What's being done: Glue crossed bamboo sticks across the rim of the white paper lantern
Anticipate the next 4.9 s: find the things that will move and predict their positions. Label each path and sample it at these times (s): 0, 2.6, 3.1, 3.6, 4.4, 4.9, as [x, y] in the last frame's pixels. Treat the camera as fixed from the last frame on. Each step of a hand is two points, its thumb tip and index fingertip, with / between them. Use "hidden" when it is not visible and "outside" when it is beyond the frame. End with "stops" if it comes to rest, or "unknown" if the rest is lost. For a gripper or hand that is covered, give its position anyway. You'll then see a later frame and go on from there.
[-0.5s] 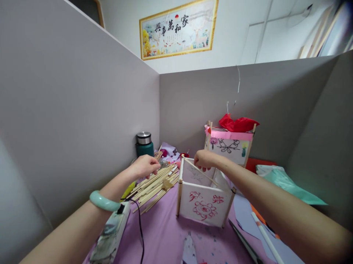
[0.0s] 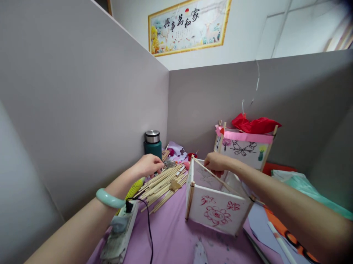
thicker bamboo stick: hidden [170, 146] [172, 138] [186, 125] [230, 221] [238, 213]
left hand: [165, 166]/[164, 170] [175, 149]/[172, 148] [175, 143]/[172, 142] [187, 124]/[187, 127] [222, 227]/[224, 228] [205, 221]/[202, 234]

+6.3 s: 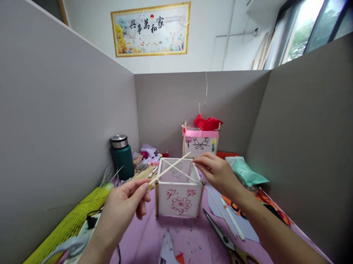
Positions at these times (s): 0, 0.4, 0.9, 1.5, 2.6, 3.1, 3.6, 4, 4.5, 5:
thicker bamboo stick: [168, 169] [174, 170] [176, 171] [176, 171] stops
left hand: [151, 182]/[151, 182] [158, 181]/[157, 182] [162, 180]/[162, 183] [160, 181]/[156, 185] [160, 180]/[156, 178] [157, 175]/[155, 177] [154, 173]/[152, 176] [154, 175]/[152, 178] [154, 174]/[152, 177] [155, 177]/[153, 181]
right hand: [198, 164]/[192, 163] [205, 164]/[201, 166] [204, 166]/[200, 167] [202, 163]/[198, 164] [167, 179]/[164, 180] [168, 180]/[163, 177] [167, 183]/[164, 185] [166, 184]/[164, 187] [168, 183]/[165, 185] [167, 181]/[164, 182]

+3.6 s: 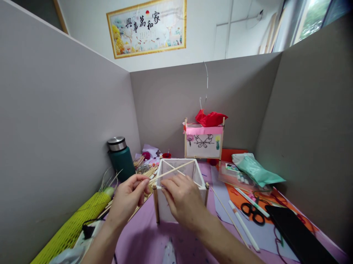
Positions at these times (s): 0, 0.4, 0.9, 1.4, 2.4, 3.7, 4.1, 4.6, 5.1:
left hand: [150, 178]/[149, 181] [150, 180]/[149, 183] [151, 179]/[150, 182] [151, 182]/[150, 186] [148, 187]/[148, 184] [153, 187]/[156, 183] [155, 188]/[156, 184] [155, 188]/[157, 184] [155, 186]/[158, 184]
right hand: [164, 189]/[162, 191] [164, 190]/[162, 193] [166, 189]/[164, 191] [165, 186]/[162, 188] [153, 179]/[154, 182] [201, 159]/[198, 160] [196, 160]/[192, 157] stops

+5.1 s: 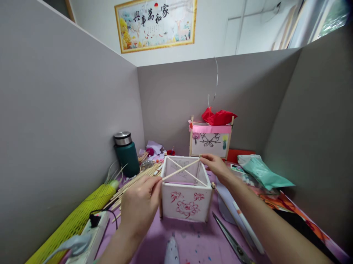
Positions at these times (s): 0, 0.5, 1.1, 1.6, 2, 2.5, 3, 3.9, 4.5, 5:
thicker bamboo stick: [181, 169] [180, 170] [180, 170] [179, 168] [180, 168] [179, 168] [179, 169] [181, 169] [171, 160] [199, 199]
left hand: [161, 181]/[164, 180] [161, 176]/[162, 182] [162, 175]/[158, 179] [160, 179]/[158, 182] [160, 177]/[157, 180] [160, 176]/[158, 180] [160, 178]/[158, 181] [162, 182]/[158, 182] [153, 171]/[147, 172] [159, 214]/[153, 220]
right hand: [200, 159]/[198, 157] [198, 160]/[199, 158] [200, 158]/[198, 158] [200, 159]/[198, 158] [200, 159]/[198, 158] [200, 159]/[198, 158] [200, 159]/[198, 159] [199, 159]/[198, 159] [208, 153]/[209, 150] [170, 217]/[161, 221]

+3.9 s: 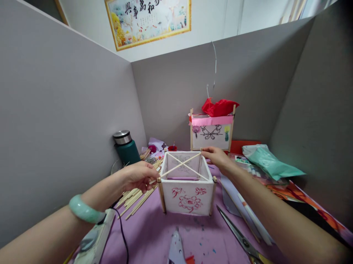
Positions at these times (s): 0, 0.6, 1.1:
thicker bamboo stick: [180, 164] [169, 156] [195, 196]
left hand: [161, 179]/[157, 179] [150, 168]/[145, 170] [154, 212]/[149, 218]
right hand: [199, 153]/[199, 153] [208, 146]/[210, 143] [163, 215]/[156, 220]

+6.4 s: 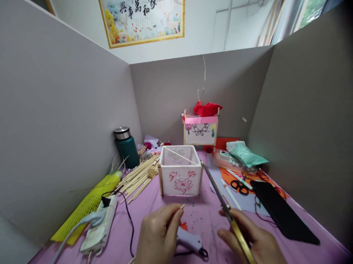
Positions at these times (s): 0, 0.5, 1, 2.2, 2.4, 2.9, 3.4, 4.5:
thicker bamboo stick: [162, 230] [154, 224] [179, 212] [177, 151] [177, 153] [176, 154] [176, 156] [179, 150]
large gold-handled scissors: [228, 214] [236, 215] [232, 212] stops
left hand: [180, 213]/[185, 213] [164, 198]/[171, 195] [189, 177]/[190, 170] [154, 155]/[155, 156] [157, 161]/[159, 161] [162, 162]/[163, 164] [162, 161]/[163, 160] [170, 154]/[174, 156]
right hand: [216, 227]/[217, 218] [247, 230]/[241, 218] [177, 247]/[175, 259] [175, 151]/[173, 155] [174, 155]/[173, 158] [173, 156]/[171, 159] [172, 157]/[172, 161] [194, 140]/[192, 138]

